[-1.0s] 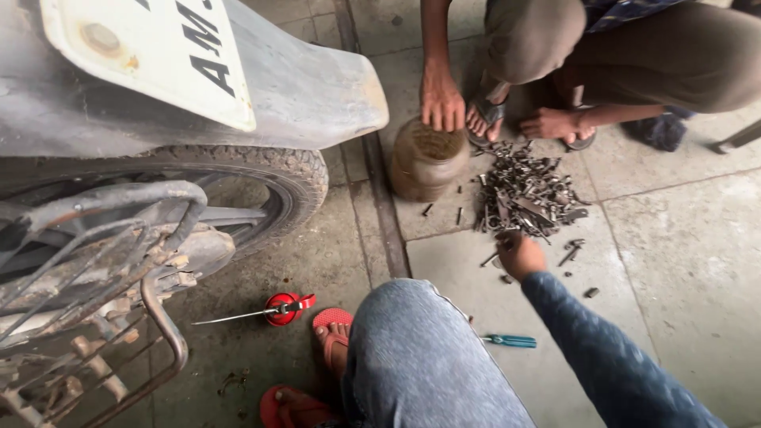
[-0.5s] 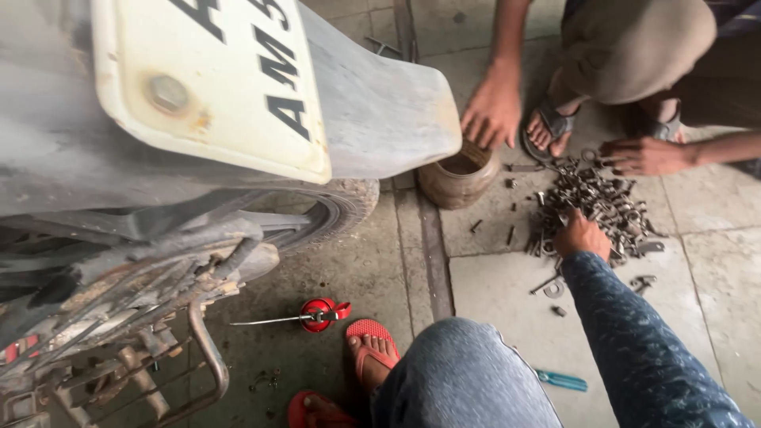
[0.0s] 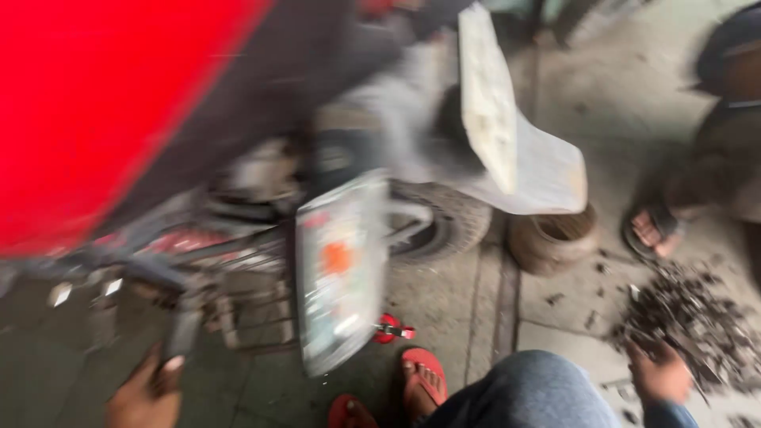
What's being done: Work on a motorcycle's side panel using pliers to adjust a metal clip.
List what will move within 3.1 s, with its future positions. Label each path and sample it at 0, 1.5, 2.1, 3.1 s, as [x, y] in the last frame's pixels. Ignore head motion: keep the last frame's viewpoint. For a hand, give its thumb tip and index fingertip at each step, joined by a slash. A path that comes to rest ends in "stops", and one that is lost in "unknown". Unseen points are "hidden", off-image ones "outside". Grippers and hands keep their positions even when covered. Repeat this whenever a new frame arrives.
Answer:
thin metal bolt: [699, 391] [258, 415] [263, 427] outside
left hand: [186, 388]/[169, 375] outside/[209, 427] outside outside
right hand: [629, 342]/[637, 343] [285, 418]/[280, 404] outside/[286, 424] outside

